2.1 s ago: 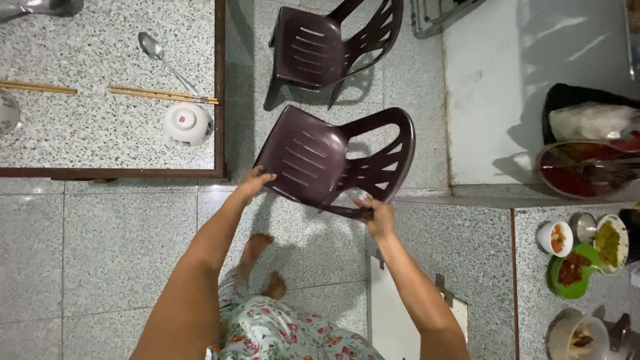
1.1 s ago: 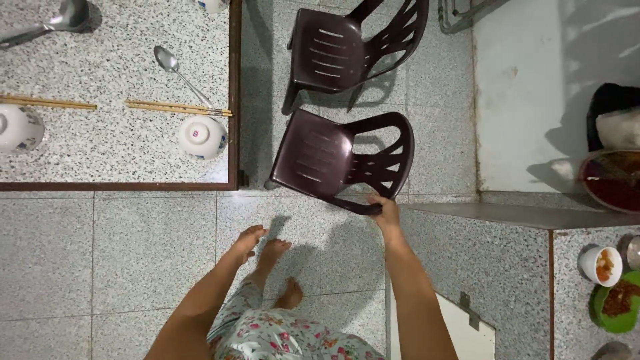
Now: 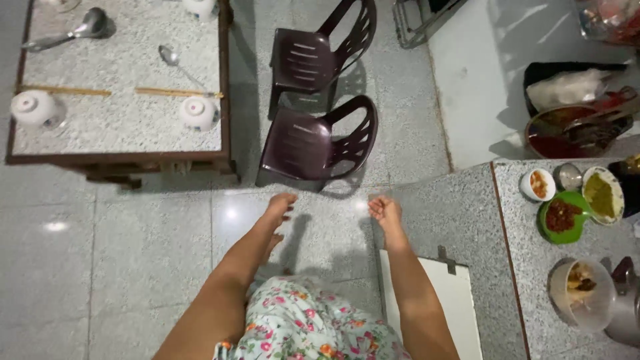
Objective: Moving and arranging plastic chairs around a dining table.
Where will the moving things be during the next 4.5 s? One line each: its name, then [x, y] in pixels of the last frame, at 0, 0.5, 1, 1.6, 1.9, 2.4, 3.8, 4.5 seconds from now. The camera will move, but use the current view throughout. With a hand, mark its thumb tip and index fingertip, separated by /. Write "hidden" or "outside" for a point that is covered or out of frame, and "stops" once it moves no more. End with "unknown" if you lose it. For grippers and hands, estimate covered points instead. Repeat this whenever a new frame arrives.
left hand: [297, 195]/[297, 195] [304, 183]/[305, 188] [327, 208]/[328, 192] [295, 227]/[280, 193] [282, 244]/[259, 212] [283, 253]/[272, 228] outside outside
right hand: [381, 193]/[375, 195] [391, 200]/[387, 211] [328, 192]/[328, 183] [241, 252]/[255, 226] [219, 285]/[227, 257] [222, 284]/[226, 260] outside outside

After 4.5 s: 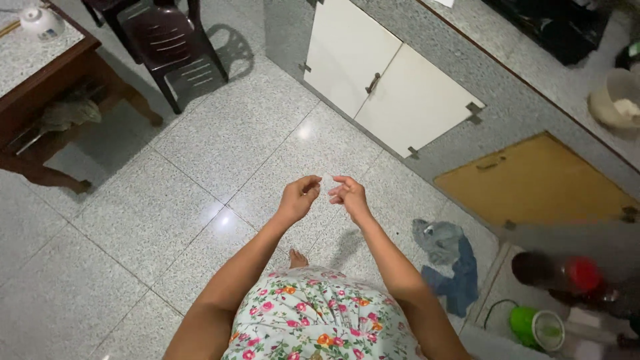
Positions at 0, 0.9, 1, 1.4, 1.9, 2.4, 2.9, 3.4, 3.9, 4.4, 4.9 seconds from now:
left hand: [317, 189]/[318, 180] [246, 253]/[255, 254] [243, 257]/[249, 260] [250, 270]/[244, 284] [299, 288]/[303, 280] [336, 316]/[345, 306] [361, 319]/[368, 326] [368, 310]/[375, 317] [383, 296]/[388, 302] [404, 290]/[408, 296] [423, 296]/[426, 300]
right hand: [336, 189]/[333, 179] [307, 256]/[303, 260] [306, 261]/[304, 267] [312, 278]/[310, 284] [360, 316]/[356, 317] outside outside outside [445, 358]/[440, 358] [455, 359]/[450, 359] outside

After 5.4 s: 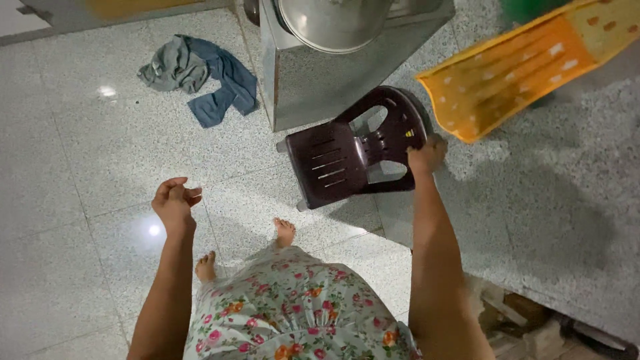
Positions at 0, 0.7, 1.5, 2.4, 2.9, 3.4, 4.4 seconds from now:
dark maroon plastic chair: [360, 153] [368, 151] [357, 177] [298, 197] [286, 199] [284, 193] [191, 280]
dark maroon plastic chair: hidden hidden hidden hidden [326, 207] [325, 199] [356, 190]
left hand: [178, 184]/[183, 181] [197, 189]/[203, 184] [240, 190]/[244, 189] [353, 199]/[338, 181] [340, 191]/[324, 185] [336, 186]/[324, 175] [272, 213]/[274, 202]
right hand: [410, 146]/[432, 133] [427, 170]/[440, 163] [408, 210]/[410, 208] [320, 230]/[329, 224] [339, 195]/[339, 180] [326, 177]/[324, 176] [402, 178]/[416, 173]

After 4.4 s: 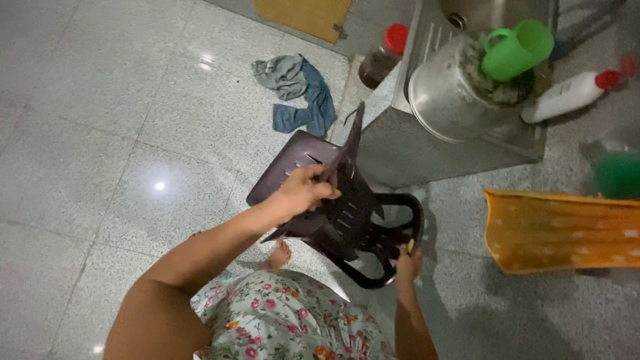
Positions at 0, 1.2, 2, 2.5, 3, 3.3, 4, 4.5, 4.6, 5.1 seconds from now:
dark maroon plastic chair: [310, 180] [98, 253] outside outside outside outside outside outside outside outside
dark maroon plastic chair: [362, 232] [343, 257] [343, 257] hidden hidden hidden hidden hidden hidden hidden
left hand: [332, 192]/[335, 186] [91, 208]/[103, 217] outside outside outside outside outside outside outside outside
right hand: [404, 243]/[414, 246] [294, 228]/[308, 203] outside outside outside outside outside outside outside outside

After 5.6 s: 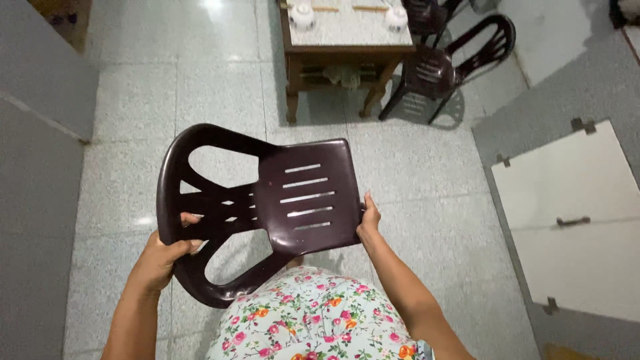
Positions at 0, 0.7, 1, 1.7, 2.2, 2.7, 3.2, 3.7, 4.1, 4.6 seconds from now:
dark maroon plastic chair: [266, 204] [251, 149] [235, 125] [181, 74] [180, 51] outside outside outside stops
left hand: [196, 242]/[197, 220] [184, 168]/[186, 151] [167, 135]/[167, 123] [104, 83]/[107, 71] [103, 59]/[111, 67] outside outside outside outside outside
right hand: [369, 192]/[358, 199] [346, 140]/[339, 147] [331, 117]/[324, 129] [286, 78]/[279, 92] [277, 54]/[270, 68] [271, 4]/[261, 15] outside/[260, 3] outside/[263, 1] stops

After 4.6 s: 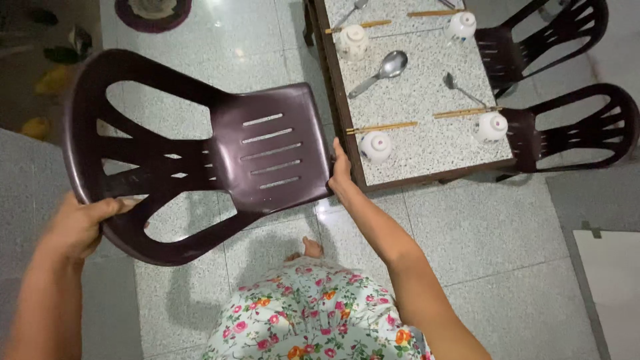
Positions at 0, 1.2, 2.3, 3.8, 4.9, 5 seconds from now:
dark maroon plastic chair: [210, 160] [180, 132] [196, 71] outside [240, 28] [247, 26]
left hand: [120, 205]/[127, 188] [109, 189]/[113, 176] [141, 127]/[158, 109] [220, 99]/[218, 79] [186, 106]/[177, 95] [187, 106]/[172, 99]
right hand: [338, 137]/[325, 142] [325, 128]/[311, 138] [320, 111]/[315, 125] [349, 241]/[348, 253] [309, 225]/[309, 223] [269, 200]/[271, 196]

